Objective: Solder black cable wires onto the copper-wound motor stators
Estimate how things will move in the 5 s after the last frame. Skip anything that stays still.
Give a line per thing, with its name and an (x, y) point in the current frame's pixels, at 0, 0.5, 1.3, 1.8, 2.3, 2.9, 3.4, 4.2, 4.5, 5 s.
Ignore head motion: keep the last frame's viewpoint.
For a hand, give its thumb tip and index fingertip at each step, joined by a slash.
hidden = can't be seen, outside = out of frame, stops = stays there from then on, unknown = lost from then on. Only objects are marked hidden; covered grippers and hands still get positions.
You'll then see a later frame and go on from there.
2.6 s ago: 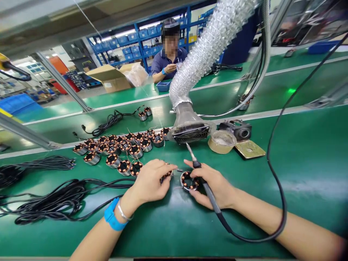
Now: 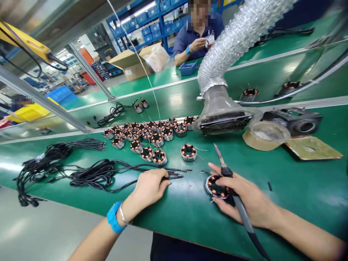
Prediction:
soldering iron: (235, 194) (244, 193) (222, 198) (207, 202) (225, 183) (227, 189) (266, 201) (290, 202) (283, 203) (278, 218)
copper-wound motor stator: (217, 188) (227, 186) hidden hidden (211, 186) (210, 184) (217, 183) stops
coiled black cable: (92, 178) (119, 169) (104, 177) (93, 184) (98, 180) (100, 177) (100, 176) (106, 176) stops
left hand: (171, 182)/(170, 181) (193, 186)/(191, 191) unknown
right hand: (220, 196)/(216, 186) (218, 187)/(215, 179) unknown

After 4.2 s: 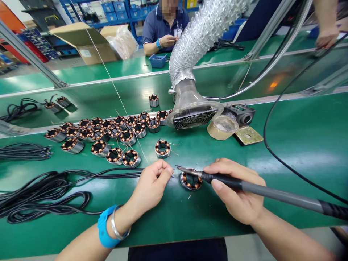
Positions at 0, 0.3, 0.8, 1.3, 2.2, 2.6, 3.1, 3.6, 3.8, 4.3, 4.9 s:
soldering iron: (250, 188) (247, 190) (246, 208) (249, 205) (206, 187) (206, 188) (204, 191) (205, 191) (209, 186) (213, 193) (256, 186)
coiled black cable: (43, 204) (45, 205) (46, 204) (47, 203) (47, 205) (49, 202) (45, 205) (44, 206) (45, 205) (45, 208) (51, 209)
left hand: (171, 168)/(169, 177) (172, 168)/(169, 178) (172, 168)/(170, 178) (172, 169)/(169, 178) (173, 183)/(175, 184) (171, 183)/(174, 185) (175, 178)/(172, 188) (177, 172)/(171, 182) (177, 172)/(169, 181) (177, 169)/(168, 180) (176, 171)/(172, 181)
right hand: (214, 179)/(208, 174) (210, 181)/(203, 175) (213, 192)/(202, 186) (215, 190)/(204, 181) (188, 173)/(180, 171) (189, 175)/(180, 173) (185, 176)/(176, 174) (188, 177)/(181, 174) (188, 180)/(183, 168) (196, 175)/(184, 171) (224, 178)/(218, 172)

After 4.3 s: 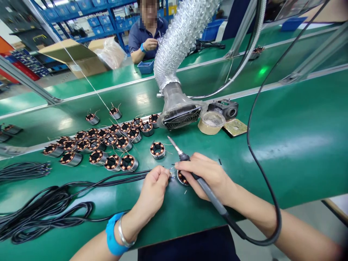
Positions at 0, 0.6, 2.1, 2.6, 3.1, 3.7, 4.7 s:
soldering iron: (203, 184) (240, 172) (245, 199) (245, 202) (248, 199) (248, 199) (202, 193)
coiled black cable: (48, 219) (53, 219) (57, 216) (58, 215) (59, 215) (59, 214) (52, 218)
left hand: (171, 167)/(165, 179) (171, 170)/(168, 179) (171, 171)/(169, 180) (171, 171)/(170, 181) (171, 171)/(170, 181) (171, 171)/(170, 180) (173, 175)/(170, 189)
right hand: (187, 170)/(176, 168) (213, 169)/(207, 165) (213, 191)/(206, 183) (214, 194)/(206, 183) (217, 191)/(210, 181) (218, 190)/(211, 178) (186, 182)/(178, 180)

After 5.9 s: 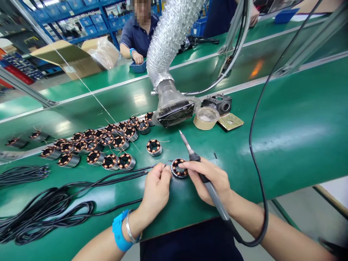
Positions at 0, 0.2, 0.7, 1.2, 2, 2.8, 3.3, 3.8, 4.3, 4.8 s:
soldering iron: (208, 183) (234, 178) (239, 172) (240, 203) (248, 198) (241, 157) (210, 175) (196, 172) (189, 169) (188, 177)
copper-wound motor stator: (179, 168) (181, 168) (181, 168) (181, 168) (181, 168) (181, 168) (179, 168) (177, 166) (177, 171) (177, 176)
coiled black cable: (52, 220) (52, 220) (51, 219) (51, 218) (49, 219) (48, 219) (51, 220) (46, 221) (48, 222) (45, 222)
left hand: (168, 166)/(166, 178) (169, 166)/(167, 178) (170, 166)/(168, 179) (170, 165)/(168, 178) (171, 166)/(168, 179) (170, 165)/(168, 178) (168, 165)/(169, 178) (169, 171)/(170, 177) (169, 171)/(172, 181) (170, 205)/(177, 184)
right hand: (192, 171)/(184, 163) (206, 170)/(200, 157) (211, 170)/(204, 165) (209, 191)/(199, 186) (216, 189)/(207, 179) (216, 145)/(215, 131) (190, 166)/(187, 164) (181, 168)/(176, 167) (175, 168)/(167, 164) (177, 169)/(168, 168)

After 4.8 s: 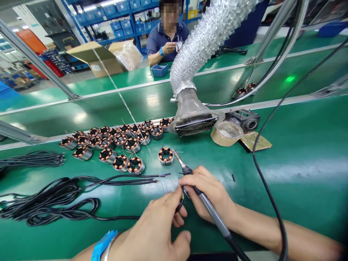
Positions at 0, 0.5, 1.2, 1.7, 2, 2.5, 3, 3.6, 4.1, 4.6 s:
soldering iron: (204, 199) (230, 188) (265, 195) (230, 184) (225, 183) (213, 192) (212, 191) (214, 189) (212, 190) (225, 193)
copper-wound motor stator: (188, 191) (209, 225) stops
copper-wound motor stator: (166, 156) (171, 162) (192, 188) (192, 188) (192, 188) (189, 184) (190, 180) (193, 183) (192, 181) (198, 186)
coiled black cable: (54, 209) (61, 212) stops
coiled black cable: (57, 191) (57, 191) (57, 191) (57, 191) (57, 191) (57, 191) (57, 191) (57, 191) (47, 198) (54, 198)
left hand: (178, 224)/(188, 202) (165, 168)/(172, 166) (178, 171)/(180, 172) (176, 155)/(178, 154) (174, 171)/(175, 181) (180, 180)/(177, 190) (185, 179)/(181, 190) (167, 192)/(171, 196) (137, 179)/(140, 182) (162, 192)/(162, 193)
right hand: (191, 185)/(182, 183) (207, 186)/(205, 178) (241, 188)/(238, 176) (218, 172)/(209, 171) (214, 177)/(207, 177) (196, 193)/(192, 183) (194, 189)/(192, 178) (195, 191)/(193, 178) (196, 189)/(193, 177) (193, 184)/(194, 177)

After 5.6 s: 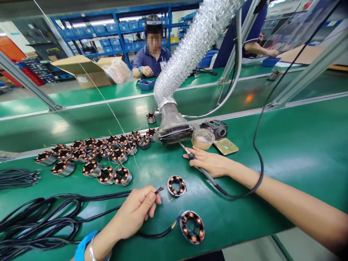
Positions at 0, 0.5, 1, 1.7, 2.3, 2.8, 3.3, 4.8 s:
soldering iron: (202, 169) (202, 171) (208, 174) (197, 180) (200, 184) (187, 196) (187, 200) (178, 202)
coiled black cable: (43, 212) (48, 212) (50, 211) (32, 217) (32, 217) (29, 218) (25, 219) (29, 218)
left hand: (156, 192)/(159, 207) (156, 192)/(160, 206) (156, 191)/(162, 200) (160, 189)/(165, 195) (160, 190)/(165, 198) (162, 194)/(164, 196) (161, 196)/(163, 199) (162, 186)/(162, 195)
right hand: (198, 166)/(191, 167) (198, 167)/(190, 165) (200, 165)/(195, 166) (174, 180)/(177, 173) (175, 183)/(179, 176) (170, 189)/(163, 185) (172, 192)/(165, 189) (165, 192)/(160, 190)

